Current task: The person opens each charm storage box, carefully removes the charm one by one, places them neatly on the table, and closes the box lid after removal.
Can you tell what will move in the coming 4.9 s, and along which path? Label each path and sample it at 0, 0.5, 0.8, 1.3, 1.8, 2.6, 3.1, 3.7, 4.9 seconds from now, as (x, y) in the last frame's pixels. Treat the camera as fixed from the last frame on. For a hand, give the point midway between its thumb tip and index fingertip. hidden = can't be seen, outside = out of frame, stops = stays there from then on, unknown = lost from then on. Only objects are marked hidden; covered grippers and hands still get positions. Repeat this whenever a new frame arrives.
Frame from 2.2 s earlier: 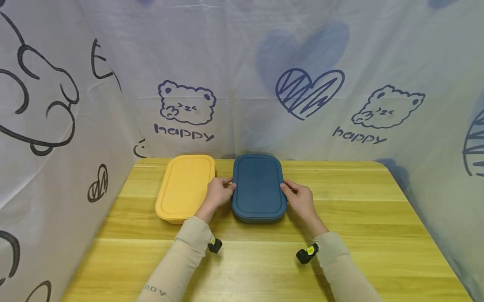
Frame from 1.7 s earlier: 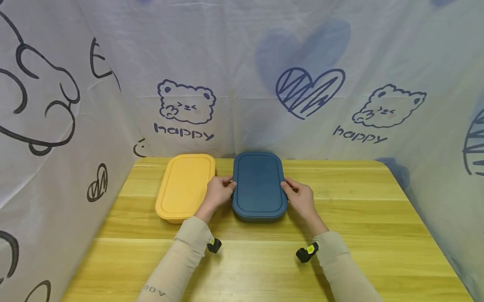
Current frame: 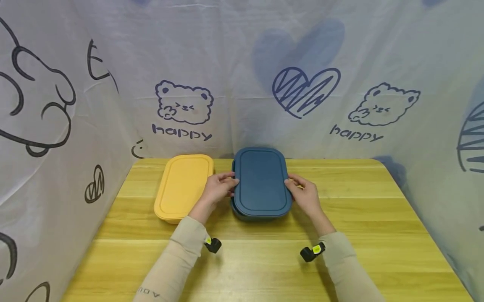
blue box lid: (262, 181) (268, 181) (270, 182) (273, 184) (277, 188) (284, 193) (285, 194) (287, 195) (307, 198)
left hand: (236, 175) (241, 172) (244, 172) (252, 171) (261, 172) (272, 176) (275, 175) (279, 175) (288, 203)
right hand: (283, 176) (287, 178) (288, 180) (289, 185) (290, 188) (278, 160) (272, 159) (276, 160) (310, 163)

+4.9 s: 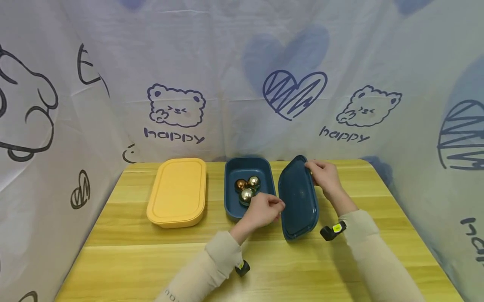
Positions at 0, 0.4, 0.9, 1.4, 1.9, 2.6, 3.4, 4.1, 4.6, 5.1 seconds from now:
blue box lid: (299, 198) (301, 202) (303, 205) (305, 208) (307, 212) (316, 221) (323, 213) (322, 208) (325, 205) (328, 201)
left hand: (280, 202) (276, 225) (275, 226) (274, 226) (277, 228) (286, 227) (294, 221) (294, 213) (299, 210) (302, 207)
right hand: (301, 163) (308, 170) (314, 176) (316, 181) (319, 185) (326, 194) (334, 191) (332, 186) (336, 184) (339, 183)

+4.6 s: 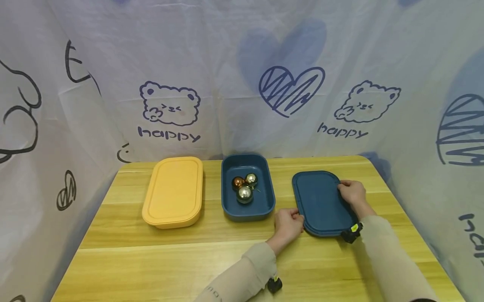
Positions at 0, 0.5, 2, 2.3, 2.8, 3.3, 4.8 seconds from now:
blue box lid: (324, 203) (327, 199) (329, 198) (329, 196) (335, 190) (337, 186) (337, 186)
left hand: (297, 208) (299, 205) (301, 213) (303, 205) (310, 198) (313, 195) (312, 194)
right hand: (334, 182) (337, 180) (348, 203) (350, 201) (355, 195) (358, 193) (343, 183)

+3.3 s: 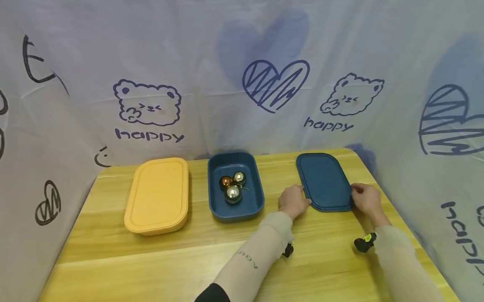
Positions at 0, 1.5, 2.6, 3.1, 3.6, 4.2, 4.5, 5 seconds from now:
left hand: (302, 191) (301, 191) (214, 166) (177, 172) (143, 184) (133, 195) stops
right hand: (345, 186) (331, 177) (258, 167) (230, 171) (206, 178) (188, 188) (183, 191) (186, 192)

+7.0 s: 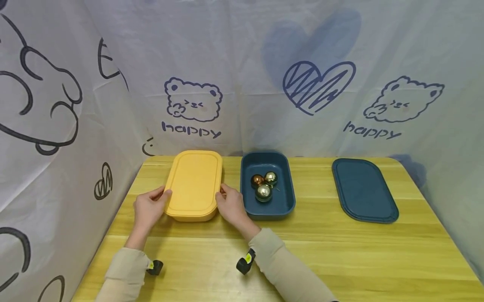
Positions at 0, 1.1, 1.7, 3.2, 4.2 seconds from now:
yellow box lid: (194, 183) (193, 176) (200, 175) (241, 166) (272, 167)
left hand: (170, 185) (169, 178) (176, 176) (219, 165) (251, 163)
right hand: (218, 186) (219, 182) (226, 182) (263, 179) (290, 181)

